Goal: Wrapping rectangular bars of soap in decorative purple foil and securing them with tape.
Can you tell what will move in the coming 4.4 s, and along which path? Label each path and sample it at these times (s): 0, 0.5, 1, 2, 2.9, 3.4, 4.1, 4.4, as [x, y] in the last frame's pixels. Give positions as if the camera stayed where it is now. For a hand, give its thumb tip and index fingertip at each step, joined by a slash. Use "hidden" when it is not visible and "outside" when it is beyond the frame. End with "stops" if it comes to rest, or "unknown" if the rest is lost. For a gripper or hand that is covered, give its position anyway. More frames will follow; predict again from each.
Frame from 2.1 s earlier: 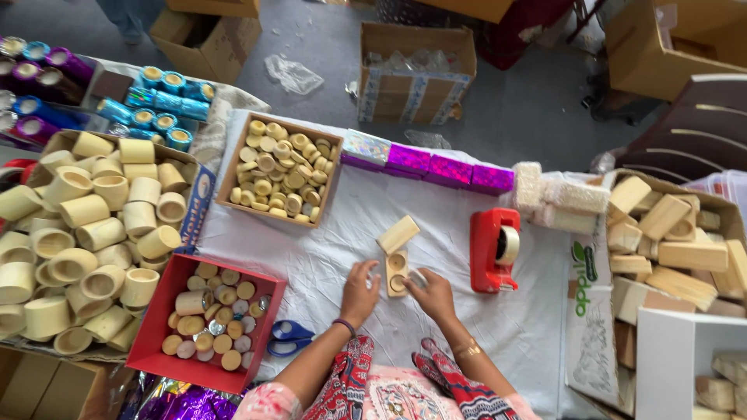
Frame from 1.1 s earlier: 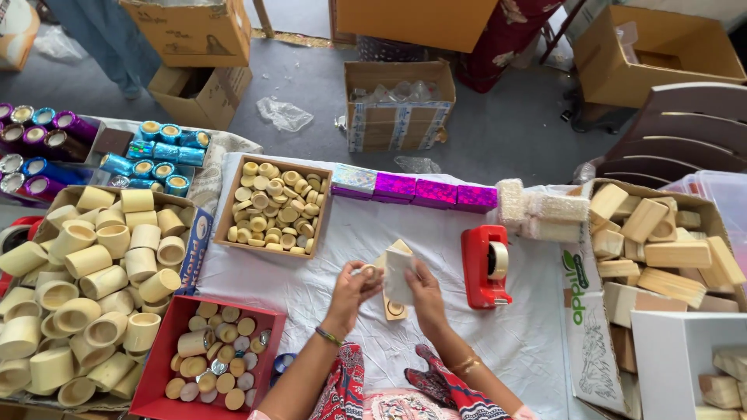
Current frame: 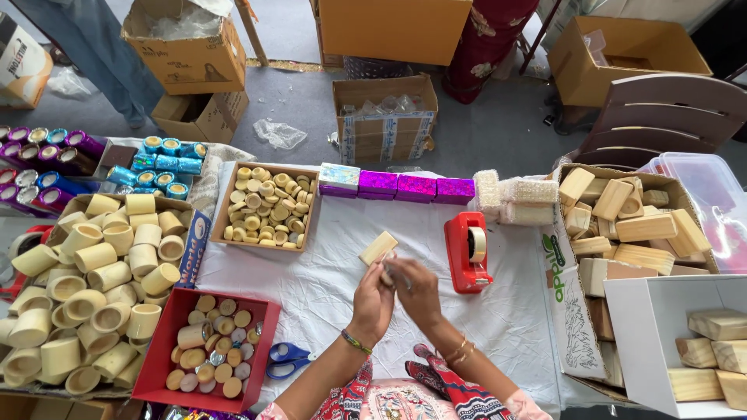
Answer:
small off-white cloth: [392, 273] [385, 246] [406, 262] [406, 276] [402, 280] [396, 293] [388, 293] [407, 265]
left hand: [377, 265]/[389, 250] [373, 243]/[386, 238] [390, 233]/[408, 229] [389, 256]/[408, 239] [390, 252]/[397, 230] [384, 259]/[396, 238] [361, 250]/[374, 247] [378, 253]/[384, 248]
right hand: [393, 279]/[387, 262] [383, 262]/[377, 256] [396, 253]/[395, 247] [396, 277]/[393, 272] [394, 278]/[392, 268] [388, 272]/[384, 265] [384, 278]/[378, 273] [400, 271]/[403, 249]

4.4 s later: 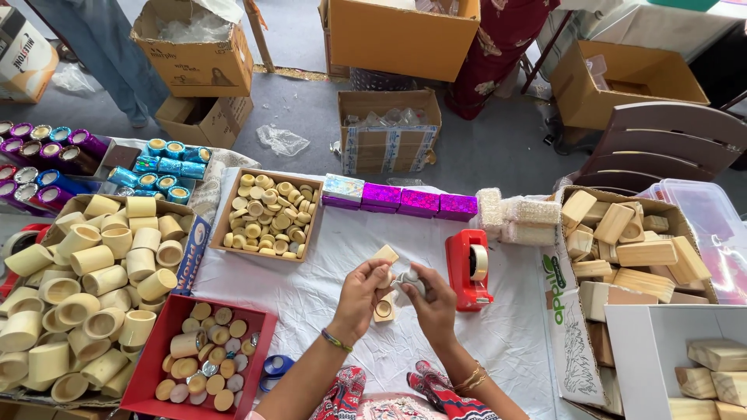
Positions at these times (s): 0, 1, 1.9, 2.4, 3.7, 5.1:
wooden base block with two round holes: [384, 307] [384, 307] [384, 307] [384, 307] [384, 307] [387, 285]
small round wooden cap: [384, 278] [407, 285] [402, 280] hidden [384, 285] hidden
small off-white cloth: [411, 281] [417, 276] [413, 303] [402, 282] [401, 311] [473, 332]
left hand: [382, 267]/[388, 263] [405, 294]/[403, 281] [402, 290]/[402, 271] [403, 291]/[403, 284] [378, 295]/[380, 291] [377, 274]/[367, 260]
right hand: [403, 287]/[407, 265] [416, 271]/[413, 259] [419, 273]/[403, 277] [410, 271]/[403, 266] [395, 311]/[398, 302] [384, 315]/[397, 285]

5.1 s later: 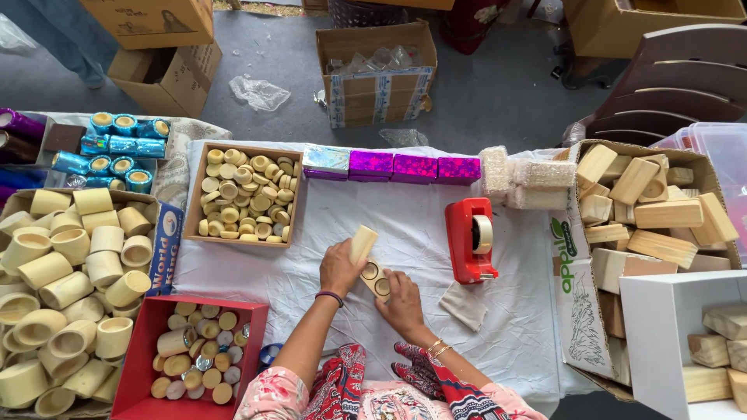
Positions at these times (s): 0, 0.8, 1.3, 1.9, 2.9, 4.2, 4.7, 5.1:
wooden base block with two round holes: [376, 280] [382, 282] [383, 287] [378, 314] stops
rectangular wooden lid: [362, 245] [382, 275] [382, 282] [378, 307] stops
left hand: [366, 259]/[354, 244] [371, 288]/[376, 265] [381, 296]/[375, 248] outside [252, 414]/outside outside outside outside
right hand: [375, 301]/[388, 268] [391, 288]/[389, 260] [392, 299]/[385, 258] outside/[309, 401] outside outside outside/[229, 413] outside/[223, 414]

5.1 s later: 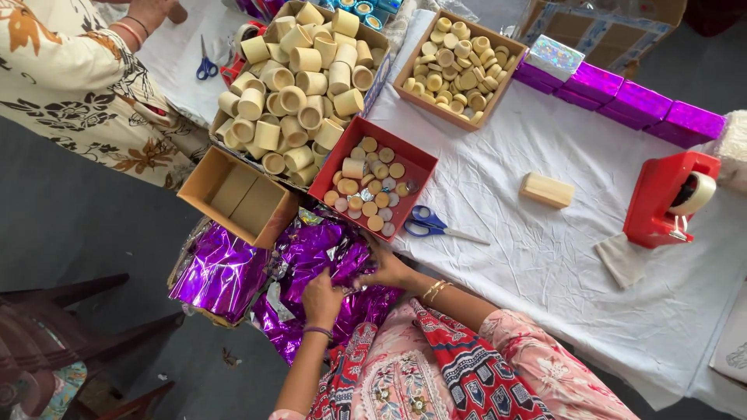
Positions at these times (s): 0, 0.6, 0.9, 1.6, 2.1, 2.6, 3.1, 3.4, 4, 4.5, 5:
bunch of purple and silver foil sheets: [317, 262] [322, 255] [324, 262] [310, 267] [292, 260] [284, 272] [190, 271] [123, 218] [517, 164] [491, 161] [467, 183]
blue-handled scissors: [440, 228] [440, 228] [440, 228] [440, 228] [440, 228] [440, 228] [440, 228] [440, 228] [486, 240] [520, 249] [535, 174]
left hand: [338, 285]/[326, 266] [323, 273]/[319, 265] [324, 274]/[323, 261] [349, 302]/[340, 274] [285, 273]/[279, 272] [272, 282]/[267, 272] [156, 306]/[146, 280] [86, 284]/[49, 259] [487, 223]/[502, 201] [470, 202]/[485, 185] [480, 234]/[462, 196]
right hand: [355, 277]/[364, 229] [386, 281]/[381, 271] [376, 322]/[351, 301] [350, 303]/[350, 287] [359, 309]/[353, 307] [335, 302]/[324, 271] [351, 298]/[332, 284] [364, 281]/[349, 270] [461, 233]/[466, 215] [525, 272]/[521, 267] [523, 207]/[508, 214]

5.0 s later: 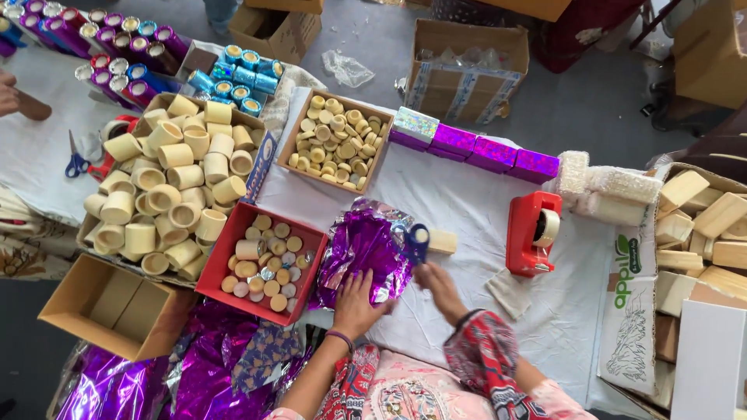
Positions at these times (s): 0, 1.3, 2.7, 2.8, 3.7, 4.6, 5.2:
wooden base block with two round holes: [440, 245] [440, 245] [440, 245] [440, 245] [440, 245] [435, 247] [489, 268]
rectangular wooden lid: [440, 239] [440, 239] [440, 239] [440, 239] [440, 239] [437, 242] [493, 263]
bunch of purple and silver foil sheets: [366, 257] [374, 265] [385, 266] stops
single purple foil sheet with silver back: hidden [354, 257] [347, 290] [353, 289] [405, 268] [399, 231] [429, 239]
blue-handled scissors: [417, 247] [392, 246] stops
red tape dispenser: [533, 233] [533, 233] [533, 233] [533, 233] [562, 243] [563, 250] [563, 250]
left hand: [392, 301]/[368, 266] [342, 264]/[344, 270] [336, 262]/[338, 246] [343, 256]/[341, 238] [389, 238]/[394, 228] [396, 216]/[399, 189] [419, 224]/[419, 206]
right hand: [426, 266]/[416, 275] [387, 271]/[379, 274] [443, 259]/[459, 218] [484, 238]/[539, 226] [543, 265]/[572, 269] [437, 261]/[445, 232] [488, 289]/[509, 267]

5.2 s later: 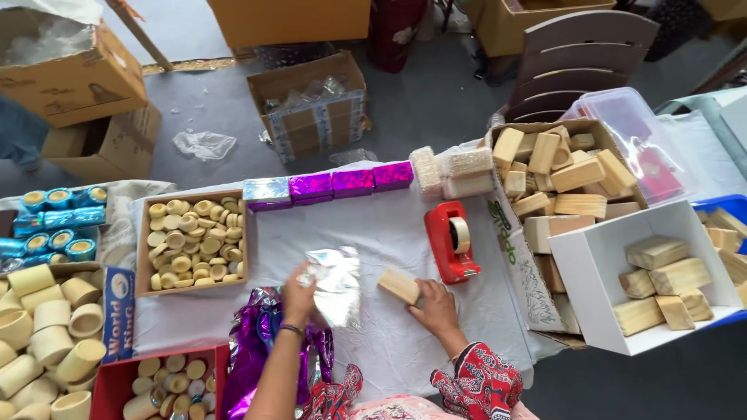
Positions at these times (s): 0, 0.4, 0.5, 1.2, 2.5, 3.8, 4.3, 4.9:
wooden base block with two round holes: [398, 289] [398, 290] [399, 289] [385, 272] [371, 279] hidden hidden hidden
rectangular wooden lid: [399, 283] [399, 285] [400, 285] [385, 265] [371, 274] hidden hidden hidden
single purple foil sheet with silver back: [334, 287] [321, 243] [338, 268] [365, 273] [365, 276] [362, 261] stops
left hand: [317, 278]/[310, 260] [335, 268]/[348, 237] [361, 289]/[377, 258] [385, 306]/[365, 266] [363, 291]/[367, 262] [348, 278]/[344, 276] [352, 275]/[347, 261] [367, 269]/[364, 269]
right hand: [407, 309]/[417, 279] [401, 306]/[408, 273] [404, 304]/[412, 277] [384, 289]/[394, 265] [398, 329]/[383, 308] [382, 278]/[385, 278] [381, 273]/[387, 274] [377, 272]/[381, 262]

